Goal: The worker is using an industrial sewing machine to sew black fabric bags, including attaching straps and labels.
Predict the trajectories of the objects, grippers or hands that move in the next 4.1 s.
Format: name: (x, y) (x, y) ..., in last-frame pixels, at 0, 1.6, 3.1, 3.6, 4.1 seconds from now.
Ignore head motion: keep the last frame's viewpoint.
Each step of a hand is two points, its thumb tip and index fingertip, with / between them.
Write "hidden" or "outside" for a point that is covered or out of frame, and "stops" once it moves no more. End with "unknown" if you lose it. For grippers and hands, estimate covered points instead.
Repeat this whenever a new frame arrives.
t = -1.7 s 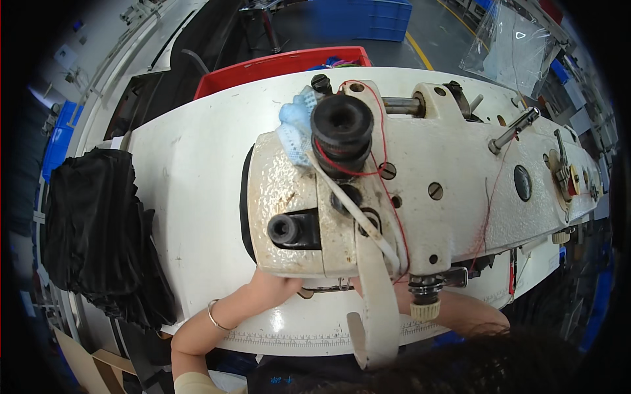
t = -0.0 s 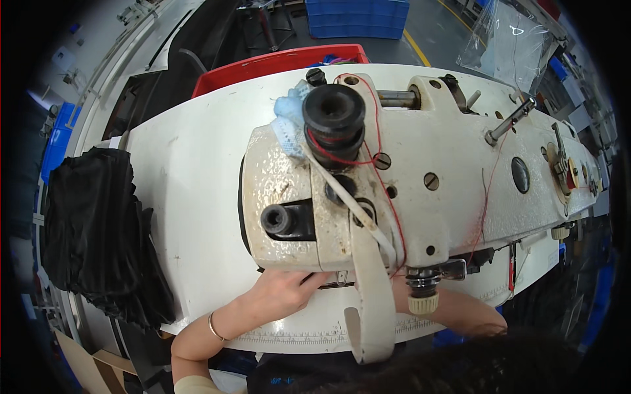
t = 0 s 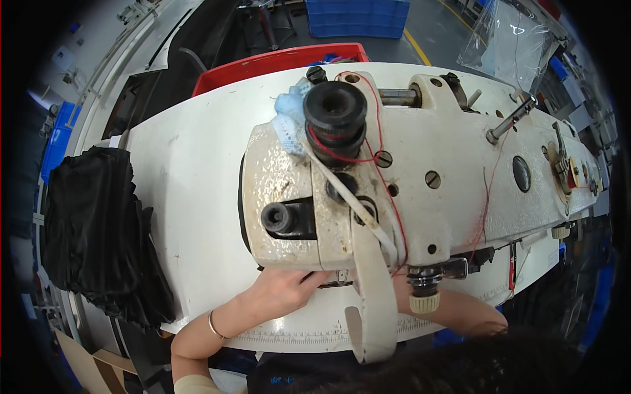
black fabric bag with grey label: (242, 205) (433, 340) hidden hidden hidden
black fabric bag with printed label: hidden hidden (62, 244) (34, 195) (229, 281)
left hand: (305, 283)/(329, 265) (341, 385)/(360, 376) (60, 265)/(49, 250) (90, 247)/(85, 239) (296, 285)/(282, 269)
right hand: (356, 280)/(347, 266) (451, 353)/(464, 310) (98, 283)/(84, 254) (116, 166)/(142, 159) (239, 342)/(223, 319)

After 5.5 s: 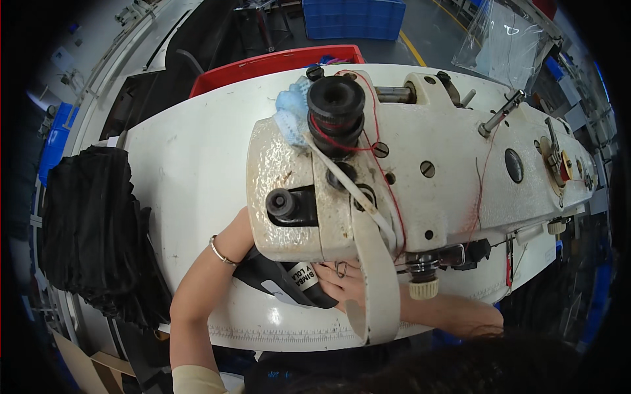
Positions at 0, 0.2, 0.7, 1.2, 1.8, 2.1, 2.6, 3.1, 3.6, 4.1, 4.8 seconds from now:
black fabric bag with printed label: (276, 276) (275, 275) (275, 269) (275, 269) (275, 269) (275, 269) (275, 269) (275, 269) (275, 269) (275, 269) (239, 234)
narrow black fabric strap: hidden hidden hidden hidden (495, 323) (415, 350) (325, 350) (320, 356) outside (359, 381) (338, 307)
left hand: (313, 184)/(319, 167) (311, 180)/(317, 163) (275, 267)/(279, 257) (427, 240)/(445, 221) (437, 175)/(424, 170) (406, 360)/(395, 352) (319, 359)/(318, 345) (212, 330)/(215, 325) outside (327, 350)/(345, 330) (312, 272)/(318, 255)
right hand: (333, 298)/(318, 282) (330, 299)/(315, 282) (452, 185)/(451, 170) (446, 172)/(445, 157) (500, 318)/(500, 295) (429, 359)/(427, 324) (332, 356)/(326, 343) (434, 342)/(434, 337) outside/(343, 393) (356, 385)/(349, 367) (360, 273)/(350, 261)

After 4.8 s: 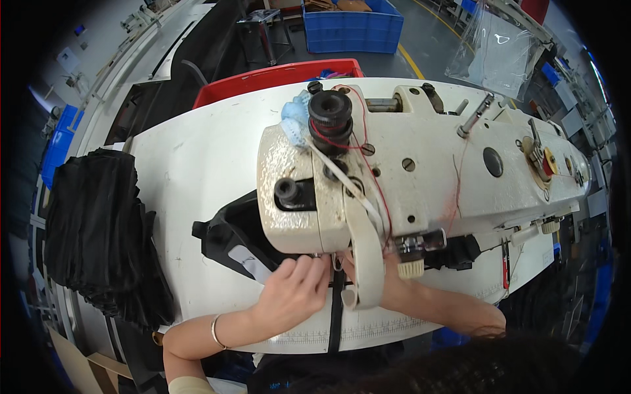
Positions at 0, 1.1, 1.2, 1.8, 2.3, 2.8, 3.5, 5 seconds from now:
black fabric bag with printed label: (243, 236) (233, 231) (233, 232) (235, 231) (243, 240) (244, 218) (248, 220) (237, 235)
left hand: (311, 275)/(318, 259) (299, 283)/(320, 265) (299, 283)/(320, 264) (302, 278)/(323, 262) (311, 284)/(322, 267) (310, 268)/(321, 252) (294, 282)/(300, 266) (306, 274)/(315, 261)
right hand: (358, 278)/(348, 267) (343, 296)/(338, 295) (343, 296)/(338, 293) (346, 288)/(338, 287) (347, 287)/(328, 275) (350, 263)/(338, 246) (365, 265)/(359, 257) (350, 288)/(341, 277)

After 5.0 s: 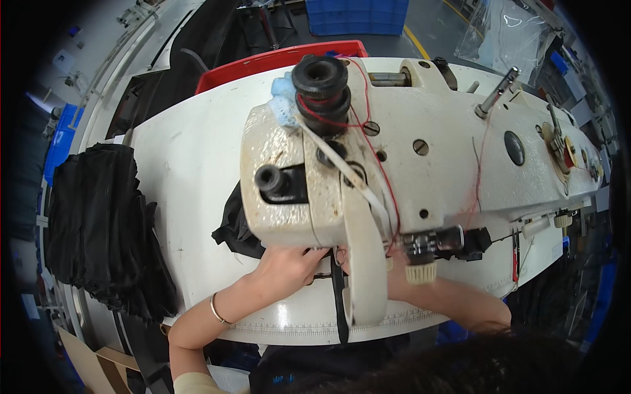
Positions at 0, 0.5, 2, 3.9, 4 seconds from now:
black fabric bag with printed label: (237, 225) (288, 273) (294, 275) (285, 267) (281, 266)
left hand: (310, 263)/(320, 249) (311, 349)/(311, 342) (318, 347)/(328, 338) (320, 303)/(334, 283) (319, 293)/(334, 273)
right hand: (356, 277)/(346, 266) (347, 355)/(340, 320) (356, 355)/(349, 342) (358, 312)/(354, 297) (359, 304)/(355, 293)

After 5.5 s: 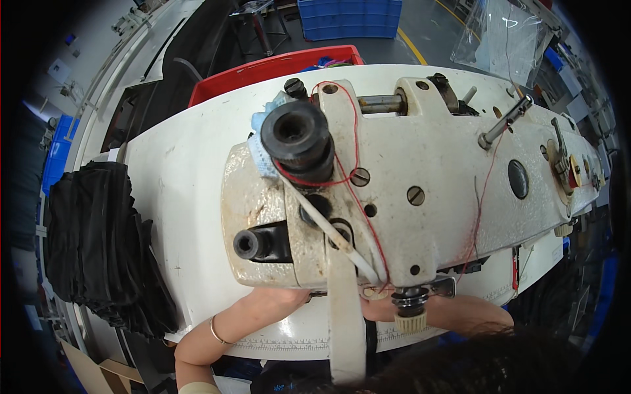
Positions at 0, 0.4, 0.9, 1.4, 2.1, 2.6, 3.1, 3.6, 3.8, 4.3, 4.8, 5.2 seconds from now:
black fabric bag with printed label: hidden (237, 214) (239, 165) (254, 281) (219, 293) (212, 264) (222, 235) (233, 239) (236, 257) (249, 258) (242, 262) (243, 258)
narrow black fabric strap: (371, 335) (339, 292) (373, 345) (300, 351) (318, 337) (317, 319) (324, 316) (335, 298) (331, 313) (333, 344) stops
left hand: (301, 290)/(319, 272) (303, 291)/(321, 273) (301, 259)/(313, 244) (291, 326)/(302, 317) (312, 298)/(304, 263) (296, 243)/(299, 227) (320, 230)/(326, 203) (236, 305)/(238, 284) (207, 310)/(218, 304) (207, 326)/(224, 309) (286, 303)/(276, 281) (275, 293)/(271, 284)
right hand: (355, 301)/(357, 293) (362, 265)/(364, 249) (356, 264)/(356, 255) (335, 380)/(326, 367) (316, 292)/(310, 288) (339, 300)/(323, 286) (351, 284)/(331, 272) (351, 376)/(330, 367) (328, 359)/(315, 352) (283, 257)/(276, 243) (303, 297)/(296, 286) (314, 290)/(306, 282)

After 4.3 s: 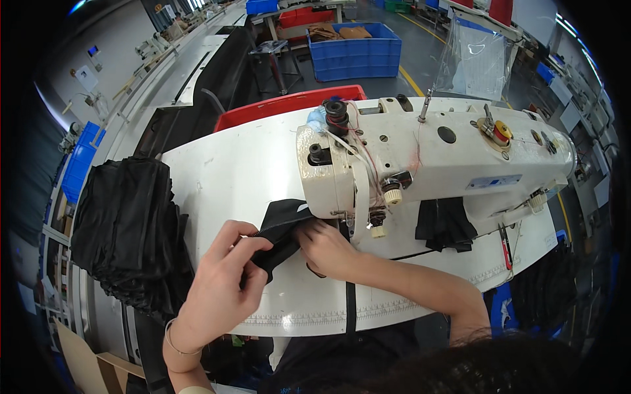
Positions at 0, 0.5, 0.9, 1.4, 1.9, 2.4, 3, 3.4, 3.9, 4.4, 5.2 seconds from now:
black fabric bag with printed label: (280, 232) (272, 240) (272, 240) (265, 234) (256, 234) (244, 234) (230, 239) (229, 239) (243, 239) (253, 238) (263, 208)
narrow black fabric strap: (350, 293) (350, 293) (350, 293) (350, 293) (348, 283) (348, 279) (348, 276) (348, 278) (347, 275) (346, 271) (336, 256)
left hand: (245, 271)/(264, 252) (306, 275)/(300, 254) (296, 272)/(293, 264) (315, 257)/(316, 241) (318, 262)/(323, 246) (316, 269)/(327, 252) (319, 271)/(322, 249) (320, 274)/(327, 249) (324, 273)/(333, 257) (325, 270)/(335, 255) (332, 250)/(339, 234)
right hand: (304, 246)/(298, 234) (320, 274)/(315, 263) (329, 269)/(324, 259) (306, 310)/(301, 281) (353, 300)/(348, 276) (361, 288)/(360, 283) (350, 292)/(353, 288) (353, 291)/(355, 288) (361, 280)/(352, 272) (366, 278)/(351, 271) (364, 262)/(347, 250)

